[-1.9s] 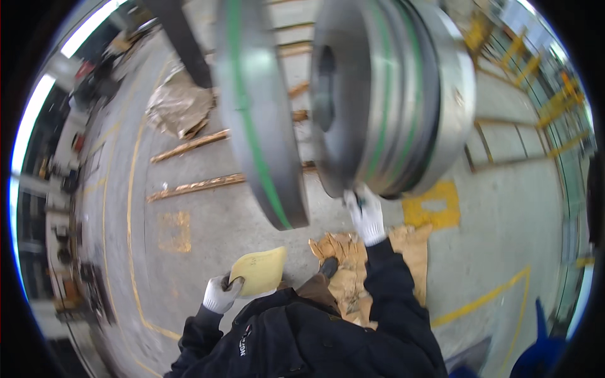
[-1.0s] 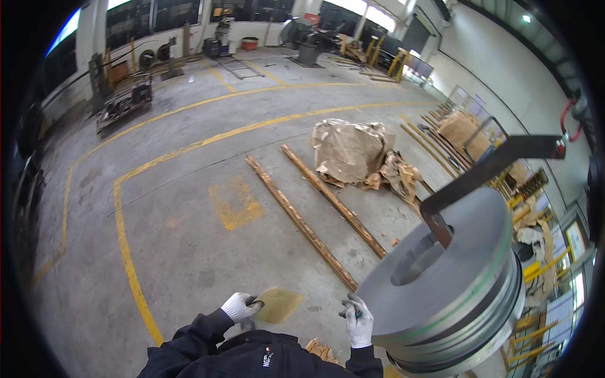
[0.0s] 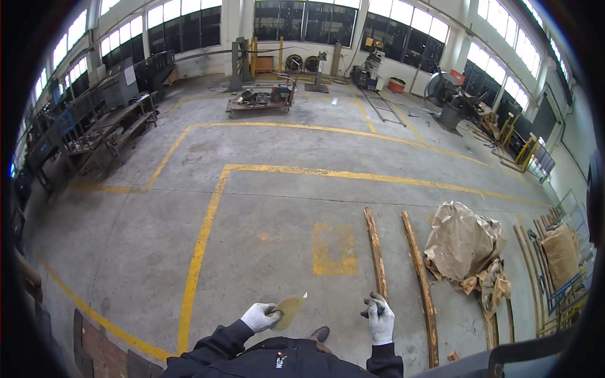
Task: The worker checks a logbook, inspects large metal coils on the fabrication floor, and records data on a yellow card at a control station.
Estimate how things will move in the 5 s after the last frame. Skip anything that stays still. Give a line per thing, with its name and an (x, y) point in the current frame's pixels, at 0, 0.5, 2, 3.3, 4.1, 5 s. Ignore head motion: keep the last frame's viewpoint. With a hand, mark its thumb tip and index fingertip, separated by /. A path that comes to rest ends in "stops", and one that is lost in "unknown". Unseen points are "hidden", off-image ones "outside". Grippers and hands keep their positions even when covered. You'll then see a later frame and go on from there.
yellow paper notepad: (288, 312) (340, 278) (399, 253) (369, 213) (359, 206) (355, 206)
teal and black pen: (377, 308) (409, 275) (434, 304) (430, 248) (428, 245) (421, 242)
left hand: (280, 314)/(281, 311) (331, 278)/(327, 280) (394, 246)/(391, 247) (359, 212)/(357, 213) (351, 205)/(348, 206) (345, 205)/(345, 208)
right hand: (374, 304)/(369, 301) (405, 271)/(401, 269) (436, 296)/(432, 296) (428, 241)/(424, 244) (426, 237)/(420, 239) (419, 234)/(414, 235)

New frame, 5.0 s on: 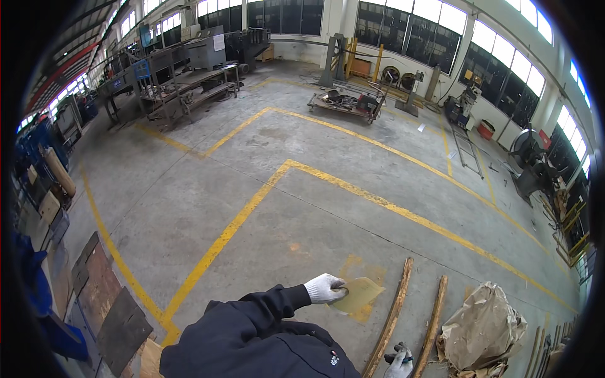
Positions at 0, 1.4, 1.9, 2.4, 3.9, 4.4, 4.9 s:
yellow paper notepad: (357, 296) (367, 302) (362, 300) (362, 297) (357, 287) (345, 290) (299, 272)
teal and black pen: (403, 358) (404, 368) (403, 365) (400, 365) (396, 356) (389, 340) (351, 286)
left hand: (346, 292)/(348, 291) (358, 298)/(358, 296) (355, 295)/(354, 294) (353, 294)/(354, 292) (346, 283)/(346, 284) (330, 286)/(330, 284) (281, 276)/(285, 273)
right hand: (406, 351)/(402, 346) (409, 362)/(404, 360) (409, 359)/(402, 357) (406, 358)/(399, 358) (399, 346)/(391, 347) (391, 333)/(385, 331) (343, 283)/(341, 279)

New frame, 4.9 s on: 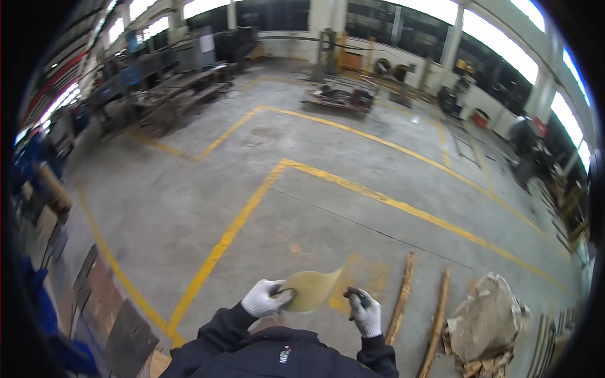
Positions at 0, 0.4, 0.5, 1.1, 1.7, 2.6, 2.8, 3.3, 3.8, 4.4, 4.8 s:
yellow paper notepad: (309, 290) (283, 240) (279, 235) (270, 200) (294, 156) (330, 121) (322, 114) (296, 105) (274, 102) (241, 125) (235, 101)
teal and black pen: (361, 299) (323, 246) (319, 239) (302, 205) (319, 159) (349, 126) (339, 117) (314, 104) (305, 88) (284, 84) (291, 97)
left hand: (291, 296)/(295, 291) (263, 241)/(268, 240) (257, 234)/(264, 232) (252, 198)/(257, 199) (277, 156)/(278, 158) (318, 117)/(320, 120) (309, 110)/(312, 113) (286, 104)/(287, 107) (267, 101)/(266, 105) (239, 123)/(237, 127) (233, 100)/(231, 104)
right hand: (353, 296)/(351, 293) (307, 247)/(310, 243) (299, 239)/(304, 236) (287, 201)/(296, 204) (310, 153)/(314, 161) (342, 124)/(343, 129) (333, 117)/(334, 120) (309, 104)/(309, 107) (300, 87)/(300, 90) (281, 83)/(282, 86) (288, 97)/(290, 101)

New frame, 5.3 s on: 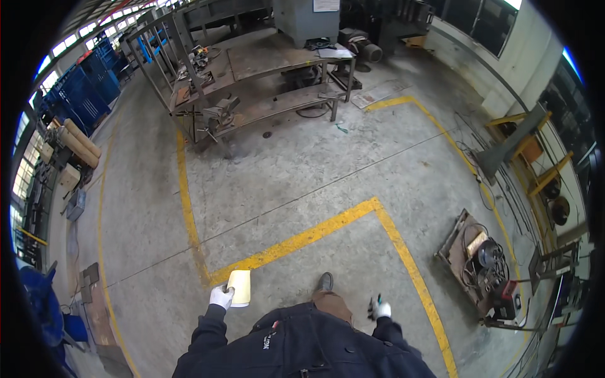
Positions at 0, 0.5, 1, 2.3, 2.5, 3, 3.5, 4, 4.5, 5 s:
yellow paper notepad: (239, 287) (235, 214) (241, 85) (221, 13) (218, 7) (211, 3) outside outside outside outside
teal and black pen: (379, 300) (334, 147) (331, 98) (297, 14) (288, 6) (277, 6) (266, 6) (257, 7) hidden hidden
left hand: (229, 288)/(227, 287) (230, 213)/(229, 217) (237, 83)/(237, 87) (215, 13)/(215, 16) (213, 6)/(212, 9) (207, 2)/(205, 5) outside outside outside outside
right hand: (372, 298)/(370, 306) (328, 146)/(331, 153) (325, 97)/(327, 104) (291, 13)/(300, 16) (283, 5)/(291, 9) (277, 8)/(283, 11) (268, 13)/(273, 17) (254, 5)/(254, 9) (251, 9)/(252, 13) (265, 2)/(266, 5)

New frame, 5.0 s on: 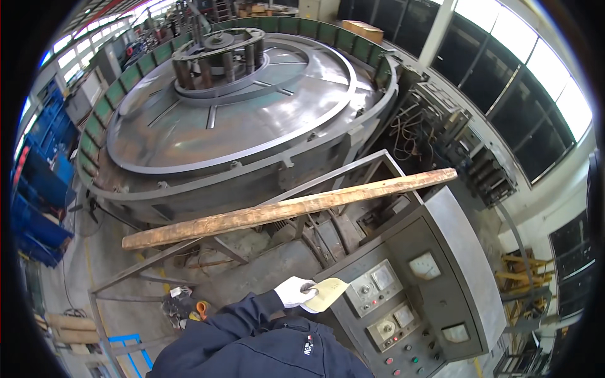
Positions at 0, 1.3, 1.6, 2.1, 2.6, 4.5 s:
yellow paper notepad: (325, 294) (335, 313) (357, 329) (389, 372) outside outside
left hand: (318, 293)/(318, 289) (329, 309)/(330, 307) (351, 323)/(352, 322) (390, 367)/(390, 364) outside outside
right hand: (335, 340)/(339, 345) outside outside outside outside outside

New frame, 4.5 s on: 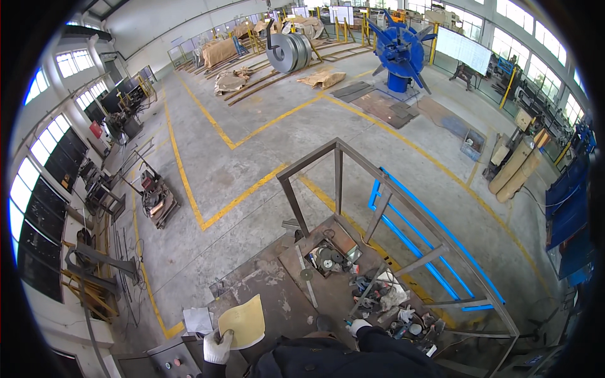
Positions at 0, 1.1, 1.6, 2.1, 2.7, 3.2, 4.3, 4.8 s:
yellow paper notepad: (242, 323) (226, 320) outside outside outside outside stops
teal and black pen: (349, 323) (353, 308) (286, 330) (195, 341) (141, 340) (108, 354) (117, 377) outside
left hand: (229, 332)/(231, 330) (213, 335)/(215, 331) outside outside outside outside stops
right hand: (345, 327)/(354, 329) (345, 312)/(355, 311) (275, 283)/(283, 287) (179, 335)/(198, 345) (131, 337)/(144, 344) (110, 361)/(110, 361) outside outside

